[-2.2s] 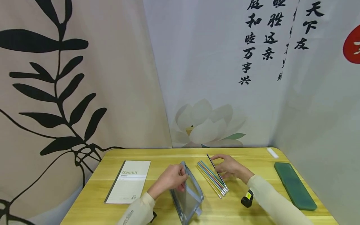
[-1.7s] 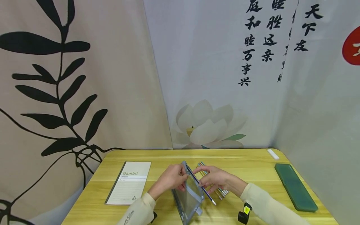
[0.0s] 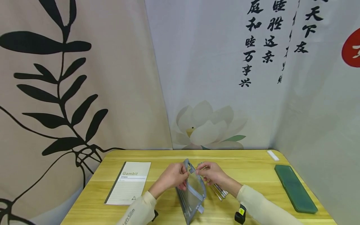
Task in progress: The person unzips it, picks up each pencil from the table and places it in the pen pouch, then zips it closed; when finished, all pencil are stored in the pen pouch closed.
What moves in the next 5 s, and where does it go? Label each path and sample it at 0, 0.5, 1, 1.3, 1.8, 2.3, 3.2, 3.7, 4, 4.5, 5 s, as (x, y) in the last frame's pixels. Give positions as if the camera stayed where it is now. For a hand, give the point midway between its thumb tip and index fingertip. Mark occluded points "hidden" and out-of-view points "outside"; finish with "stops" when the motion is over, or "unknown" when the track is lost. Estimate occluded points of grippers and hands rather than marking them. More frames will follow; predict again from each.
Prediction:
teal pencil: (215, 178) (215, 178) (215, 178) (215, 178) (217, 177) (218, 177) (218, 177) (217, 176) (212, 174) (202, 186) (196, 185)
right hand: (193, 171) (206, 166) (209, 169) (208, 170) (209, 171) (210, 171) (208, 171) (208, 168) (203, 166) (191, 175) (186, 175)

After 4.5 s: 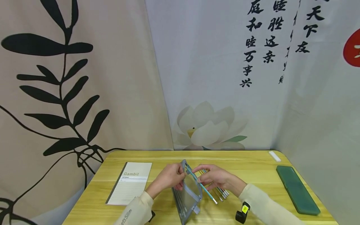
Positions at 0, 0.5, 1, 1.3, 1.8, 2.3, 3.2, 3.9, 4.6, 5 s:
teal pencil: (202, 186) (196, 185) (196, 187) (196, 189) hidden hidden hidden hidden hidden hidden
right hand: (191, 176) (187, 175) (187, 175) (187, 175) (187, 177) (188, 183) (201, 174) (211, 176) stops

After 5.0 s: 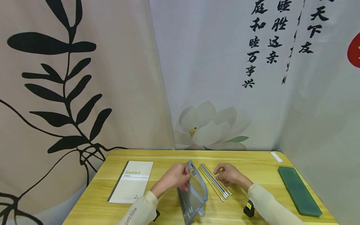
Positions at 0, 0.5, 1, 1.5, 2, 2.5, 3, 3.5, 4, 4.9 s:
yellow pencil: (218, 179) (219, 179) (220, 180) (217, 179) (217, 181) (211, 177) (208, 184) (201, 185) (197, 185) hidden
right hand: (213, 176) (213, 175) (213, 175) (211, 174) (210, 174) (205, 173) (199, 175) (193, 178) stops

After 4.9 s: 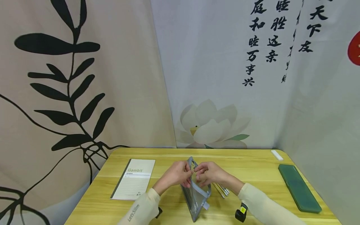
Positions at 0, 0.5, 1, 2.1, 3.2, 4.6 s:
red pencil: hidden (216, 178) (216, 178) (216, 178) (219, 177) (203, 182)
right hand: (193, 175) (206, 165) (211, 172) (209, 172) (211, 173) (192, 174)

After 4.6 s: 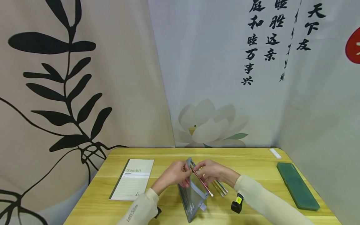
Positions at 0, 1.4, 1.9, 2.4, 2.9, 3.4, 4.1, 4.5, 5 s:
blue-green pencil: (221, 186) (221, 186) (221, 186) (214, 177) (217, 177) (218, 175) (206, 181) (201, 185) (199, 185)
right hand: (192, 174) (205, 169) (208, 172) (209, 172) (210, 172) (209, 170) (197, 173) (191, 176) (188, 174)

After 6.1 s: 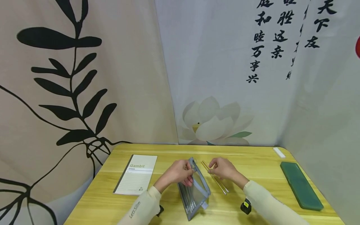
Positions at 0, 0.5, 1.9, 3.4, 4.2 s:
right hand: (205, 170) (209, 171) (212, 171) (191, 168) (208, 166)

